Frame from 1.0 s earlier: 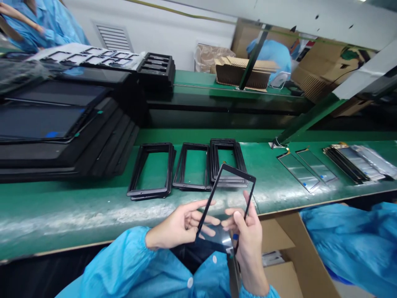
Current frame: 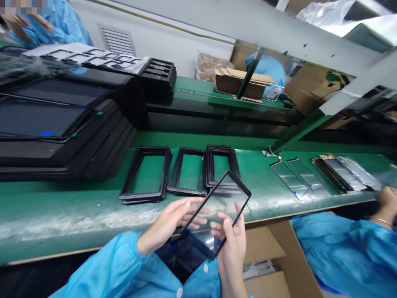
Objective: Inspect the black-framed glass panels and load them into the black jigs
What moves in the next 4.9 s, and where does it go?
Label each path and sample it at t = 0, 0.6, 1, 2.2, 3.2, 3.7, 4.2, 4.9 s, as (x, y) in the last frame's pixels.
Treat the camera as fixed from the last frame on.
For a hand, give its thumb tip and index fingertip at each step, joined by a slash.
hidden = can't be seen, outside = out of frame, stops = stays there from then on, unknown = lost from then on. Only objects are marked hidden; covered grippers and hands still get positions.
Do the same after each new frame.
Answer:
black-framed glass panel: (216, 215) (218, 226) (213, 234) (211, 207) (4, 111) (5, 115) (6, 118) (6, 118)
black-framed glass panel: (290, 180) (290, 180) (290, 180) (290, 180) (290, 180) (290, 180) (278, 196) (274, 221)
left hand: (193, 202)/(202, 201) (182, 207)/(188, 201) (199, 215)/(207, 206) (160, 211)/(184, 190) (68, 86)/(74, 82) (110, 101)/(109, 97) (213, 147)/(210, 143) (209, 138)/(207, 136)
right hand: (225, 215)/(236, 205) (219, 234)/(223, 219) (209, 242)/(212, 227) (241, 199)/(244, 197) (213, 199)/(208, 185) unknown

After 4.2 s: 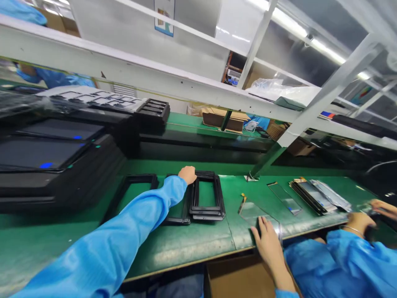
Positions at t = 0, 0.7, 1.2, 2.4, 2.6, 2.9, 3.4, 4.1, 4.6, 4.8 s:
black-framed glass panel: (259, 220) (246, 242) (197, 254) (173, 245) (172, 245) (170, 247) (170, 246) (171, 246) (164, 258) (164, 260)
thin black plastic jig frame: (207, 194) (202, 189) (184, 222) (181, 249) (180, 247) (180, 250) (180, 252) (181, 252) (172, 270) (171, 274)
left hand: (199, 175)/(197, 171) (194, 166)/(193, 165) (170, 207)/(172, 193) (160, 223)/(163, 207) (159, 223)/(162, 206) (158, 224)/(162, 207) (159, 225)/(163, 207) (160, 223)/(164, 207) (161, 237)/(166, 222) (159, 241)/(164, 224)
right hand: (253, 226)/(257, 219) (256, 243)/(270, 228) (213, 247)/(221, 224) (197, 251)/(208, 228) (196, 251)/(208, 229) (196, 251)/(206, 229) (194, 252)/(205, 228) (195, 253)/(205, 230) (207, 224)/(203, 215) (201, 226)/(198, 224)

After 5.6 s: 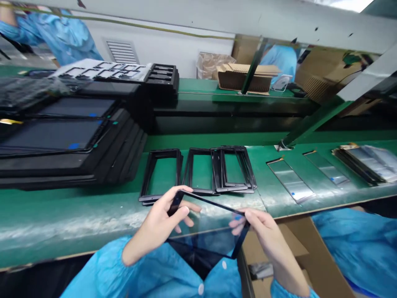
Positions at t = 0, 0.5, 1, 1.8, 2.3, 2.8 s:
black-framed glass panel: (208, 224) (207, 227) (210, 231) (207, 247) (214, 243) (215, 228)
thin black plastic jig frame: (208, 224) (207, 227) (210, 231) (207, 247) (214, 243) (215, 228)
left hand: (190, 203)/(190, 191) (190, 204)/(183, 195) (194, 207)/(200, 185) (205, 209)/(211, 201) (213, 230)/(214, 195) (194, 201)/(191, 193)
right hand: (243, 207)/(233, 214) (251, 204)/(242, 216) (244, 216)/(236, 208) (247, 207)/(230, 207) (225, 216)/(218, 222) (257, 214)/(249, 205)

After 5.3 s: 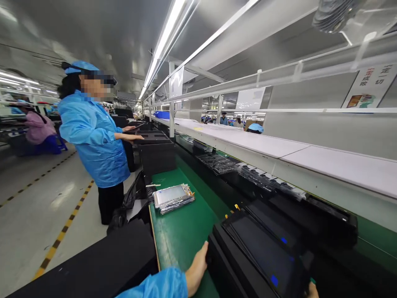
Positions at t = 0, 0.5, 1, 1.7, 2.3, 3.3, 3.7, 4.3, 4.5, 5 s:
black-framed glass panel: (259, 251) (229, 216) (209, 192) (215, 191) (215, 191) (215, 191) (215, 191) hidden hidden hidden
thin black plastic jig frame: (259, 251) (229, 216) (209, 192) (215, 191) (215, 191) (215, 191) (215, 191) hidden hidden hidden
stack of black foam sheets with panels: (261, 257) (228, 226) (209, 204) (264, 241) stops
black foam sheet: (102, 269) (102, 269) (102, 269) outside outside (273, 269) (279, 272) stops
right hand: (304, 266)/(297, 259) (266, 232)/(256, 226) (235, 208)/(235, 210) outside outside outside unknown

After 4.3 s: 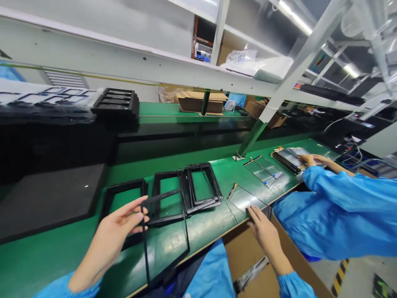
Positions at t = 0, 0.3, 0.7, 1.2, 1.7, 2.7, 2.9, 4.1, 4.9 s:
black-framed glass panel: (247, 204) (257, 212) (189, 256) (188, 259) (186, 261) (177, 257) (178, 256) (182, 268) (169, 258)
thin black plastic jig frame: (166, 238) (178, 240) (183, 249) (180, 249) (178, 250) (184, 256) (185, 255) (187, 270) (171, 261)
left hand: (147, 212)/(145, 200) (159, 216)/(160, 203) (159, 229)/(161, 212) (155, 233)/(158, 216) (154, 234)/(157, 216) (156, 232)/(157, 215) (157, 231)/(158, 214) (172, 266)/(181, 227) (148, 243)/(140, 231)
right hand: (250, 220)/(247, 210) (264, 220)/(266, 209) (207, 246)/(213, 227) (206, 248)/(211, 229) (204, 250)/(208, 230) (199, 252)/(205, 229) (200, 253)/(205, 231) (179, 240)/(183, 219) (213, 221)/(206, 228)

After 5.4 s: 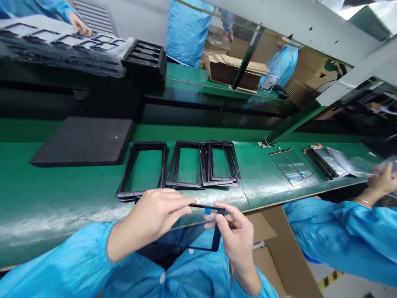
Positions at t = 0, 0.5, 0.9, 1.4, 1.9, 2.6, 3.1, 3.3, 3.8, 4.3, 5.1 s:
black-framed glass panel: (183, 227) (185, 234) (187, 236) (194, 218) (194, 224) (96, 147) (77, 139) stops
thin black plastic jig frame: (183, 227) (185, 234) (187, 236) (194, 218) (194, 224) (96, 147) (77, 139) stops
black-framed glass panel: (287, 167) (287, 167) (287, 167) (287, 167) (287, 167) (287, 167) (287, 167) (287, 167) (270, 189) (284, 213) (200, 235)
thin black plastic jig frame: (143, 170) (143, 170) (143, 170) (143, 170) (143, 170) (143, 170) (143, 170) (143, 170) (142, 170) (187, 204) (194, 224)
left hand: (190, 208)/(199, 206) (184, 200)/(192, 195) (179, 200)/(187, 196) (176, 196)/(174, 184) (194, 205)/(201, 197) (67, 145)/(52, 130) (68, 139)/(44, 125) (130, 148)/(126, 146) (136, 144)/(129, 135) (169, 181)/(174, 165) (172, 203)/(180, 183)
right hand: (217, 211)/(213, 206) (224, 195)/(210, 196) (226, 196)/(213, 205) (242, 197)/(229, 193) (228, 209)/(226, 205) (228, 202)/(224, 192) (245, 196)/(241, 191) (270, 165)/(271, 164) (256, 197)/(260, 184) (282, 220)/(302, 204) (210, 221)/(224, 195)

